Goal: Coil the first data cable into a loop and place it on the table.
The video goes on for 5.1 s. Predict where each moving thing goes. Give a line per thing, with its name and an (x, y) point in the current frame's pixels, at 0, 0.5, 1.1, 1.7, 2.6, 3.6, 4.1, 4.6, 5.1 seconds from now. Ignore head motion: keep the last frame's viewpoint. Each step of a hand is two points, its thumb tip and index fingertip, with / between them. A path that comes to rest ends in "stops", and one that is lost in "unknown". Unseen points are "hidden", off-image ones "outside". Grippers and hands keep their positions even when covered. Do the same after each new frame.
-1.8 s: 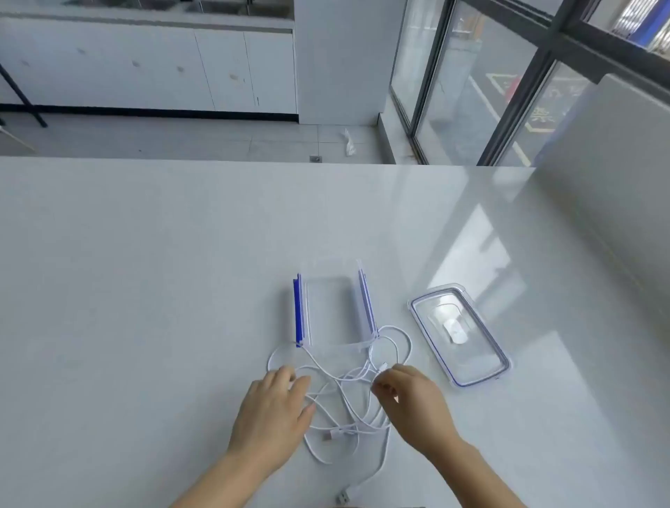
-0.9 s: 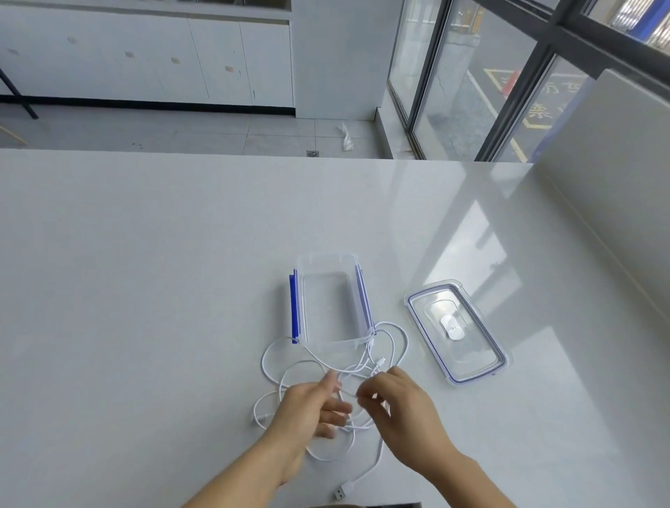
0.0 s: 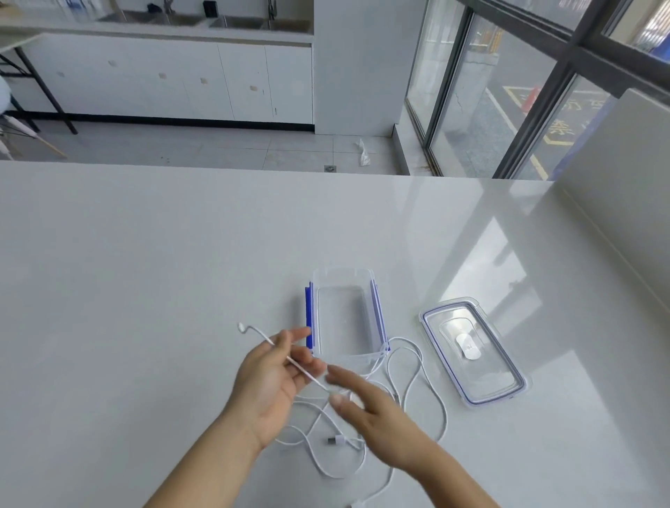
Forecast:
white USB data cable: (327, 389) (334, 386) (359, 349) (320, 342) (318, 315) (340, 321) (326, 294) (342, 333) (343, 336)
left hand: (288, 331)/(310, 332) (278, 295)/(302, 294) (345, 357)/(356, 382) (309, 297)/(338, 294) (289, 276)/(343, 295) (337, 289)/(378, 301) (272, 253)/(336, 253) (303, 261)/(390, 318) (333, 279)/(381, 327)
right hand: (329, 398)/(320, 373) (337, 392)/(336, 397) (367, 324)/(375, 334) (332, 371)/(341, 390) (323, 334)/(323, 334) (370, 298)/(355, 289) (339, 341)/(336, 332) (365, 345)/(379, 352) (359, 302)/(350, 294)

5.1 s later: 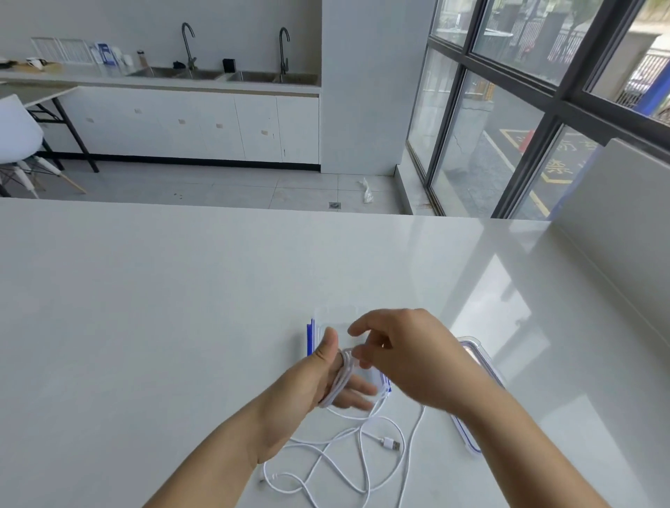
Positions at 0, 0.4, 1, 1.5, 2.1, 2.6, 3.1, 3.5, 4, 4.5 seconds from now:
white USB data cable: (340, 377) (326, 341) (350, 387) (344, 373) (352, 375) (366, 364) (362, 352) (365, 359) (376, 373) (370, 366)
left hand: (331, 321)/(378, 369) (276, 295)/(341, 305) (367, 390)/(381, 403) (357, 378)/(368, 391) (365, 368)/(369, 380) (354, 368)/(361, 354) (348, 356)/(354, 367) (351, 359)/(356, 368) (362, 377)/(376, 377) (358, 374)/(365, 382)
right hand: (356, 343)/(347, 335) (340, 392)/(330, 393) (365, 362)/(368, 367) (363, 342)/(352, 352) (359, 356)/(360, 351) (380, 343)/(382, 340) (415, 347)/(401, 352) (391, 379)/(398, 378) (386, 360)/(371, 342) (426, 352)/(433, 342)

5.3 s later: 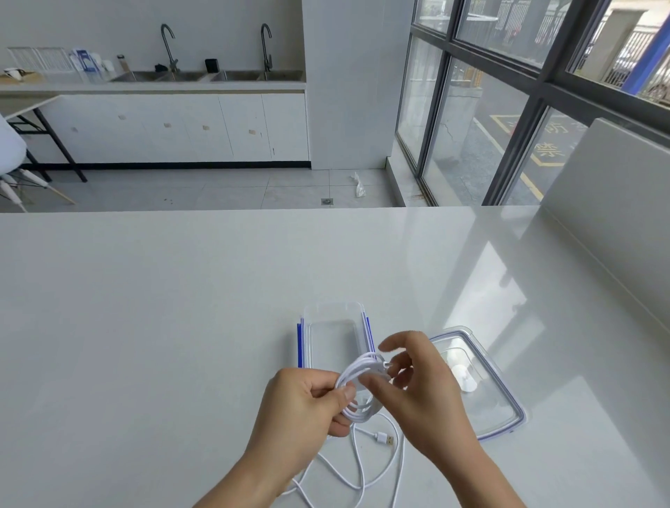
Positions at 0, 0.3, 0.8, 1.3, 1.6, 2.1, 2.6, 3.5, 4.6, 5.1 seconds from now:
white USB data cable: (362, 388) (358, 386) (344, 388) (313, 379) (304, 370) (297, 366) (319, 377) (327, 394) (351, 404) (350, 406)
left hand: (347, 387)/(357, 395) (350, 391)/(356, 400) (335, 390)/(343, 398) (303, 386)/(313, 390) (293, 382)/(302, 389) (294, 374)/(300, 382) (309, 382)/(317, 390) (319, 407)/(321, 420) (333, 404)/(349, 411) (331, 399)/(346, 407)
right hand: (368, 376)/(378, 356) (358, 373)/(366, 365) (355, 392)/(355, 357) (359, 388)/(346, 377) (369, 381)/(374, 377) (373, 414)/(379, 375) (335, 395)/(351, 391) (359, 372)/(374, 360) (378, 367)/(384, 357) (364, 389)/(358, 390)

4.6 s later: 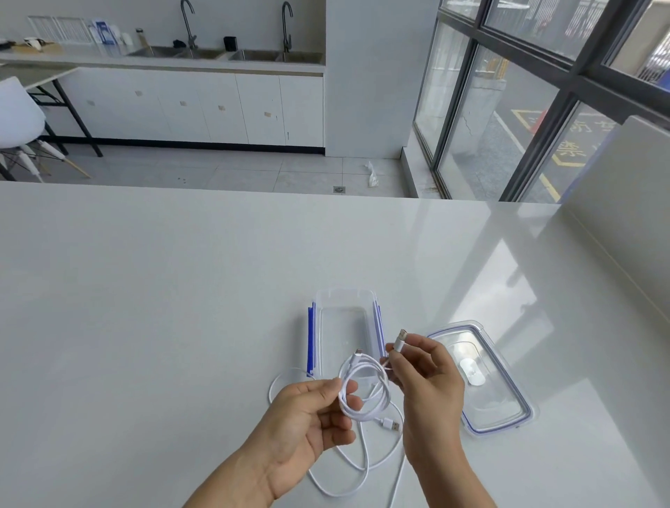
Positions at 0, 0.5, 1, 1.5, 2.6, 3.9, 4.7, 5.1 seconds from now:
white USB data cable: (364, 388) (364, 389) (361, 394) (365, 414) (359, 413) (325, 384) (226, 373) (213, 357)
left hand: (346, 386)/(362, 394) (344, 381)/(359, 390) (341, 382)/(359, 394) (344, 393)/(360, 411) (345, 389)/(355, 402) (308, 378)/(317, 371) (208, 377)/(214, 375) (198, 361)/(201, 346)
right hand: (392, 354)/(399, 344) (379, 373)/(373, 373) (373, 373)/(377, 376) (375, 392)/(377, 388) (377, 394)/(362, 383) (342, 376)/(333, 358) (241, 374)/(233, 362) (226, 358)/(216, 352)

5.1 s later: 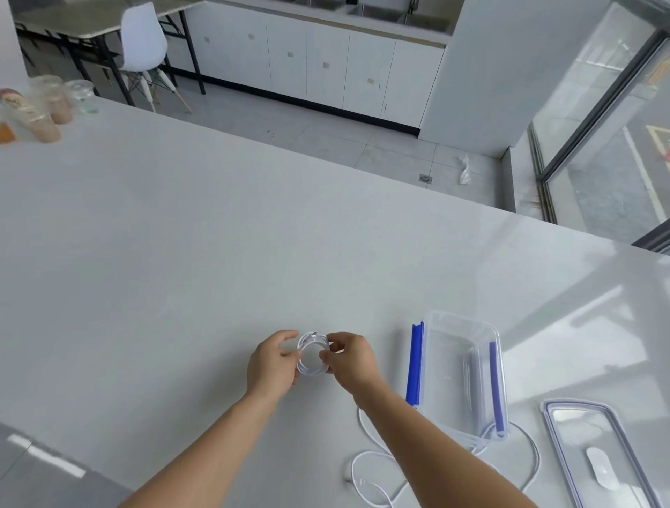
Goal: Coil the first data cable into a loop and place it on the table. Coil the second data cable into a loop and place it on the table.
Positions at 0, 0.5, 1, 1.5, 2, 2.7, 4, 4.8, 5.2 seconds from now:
white USB data cable: (312, 353) (311, 340) (313, 340) (313, 344) (330, 359) stops
white USB data cable: (377, 480) (377, 480) (377, 480) (377, 480) (377, 480) (381, 445) (412, 436) (408, 387) (397, 407)
left hand: (296, 352)/(302, 336) (297, 342)/(315, 327) (295, 343)/(301, 340) (294, 355)/(297, 339) (376, 464)/(382, 448) (351, 469)/(366, 456) (483, 427)/(494, 453) (467, 381)/(501, 391) (516, 424)/(541, 466)
right hand: (324, 357)/(316, 348) (327, 348)/(324, 350) (338, 337)/(324, 337) (355, 352)/(346, 342) outside outside (507, 468)/(536, 496) (490, 470)/(493, 485) (489, 465)/(499, 483)

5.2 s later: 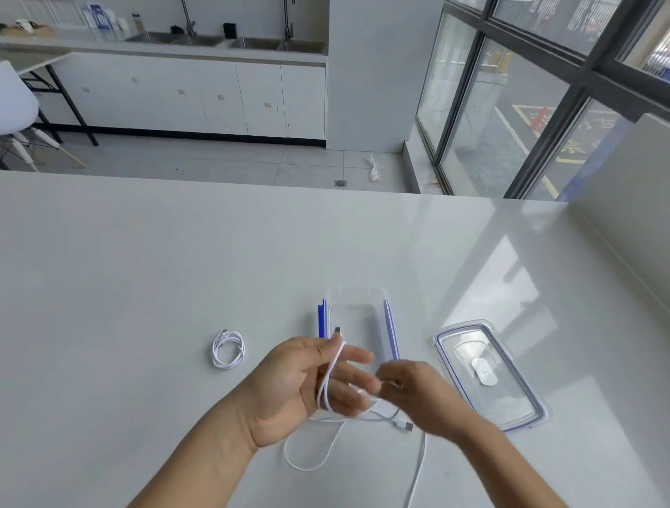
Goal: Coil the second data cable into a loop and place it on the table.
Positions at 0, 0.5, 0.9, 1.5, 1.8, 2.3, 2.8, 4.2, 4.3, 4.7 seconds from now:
white USB data cable: (331, 385) (330, 365) (333, 362) (330, 359) (323, 355) (339, 374) (333, 352) (337, 346) (333, 338) (338, 335)
left hand: (344, 337)/(373, 364) (331, 333)/(363, 345) (331, 333)/(354, 337) (325, 340)/(346, 322) (304, 311)/(354, 320) (328, 317)/(374, 377) (280, 296)/(356, 317) (293, 294)/(361, 319) (285, 289)/(354, 308) (294, 278)/(370, 300)
right hand: (371, 390)/(379, 400) (363, 332)/(370, 367) (344, 360)/(342, 384) (346, 397)/(354, 418) (341, 406)/(348, 414) (352, 336)/(363, 353) (354, 380)/(343, 376) (353, 365)/(346, 370) (353, 378)/(342, 376) (361, 378)/(356, 378)

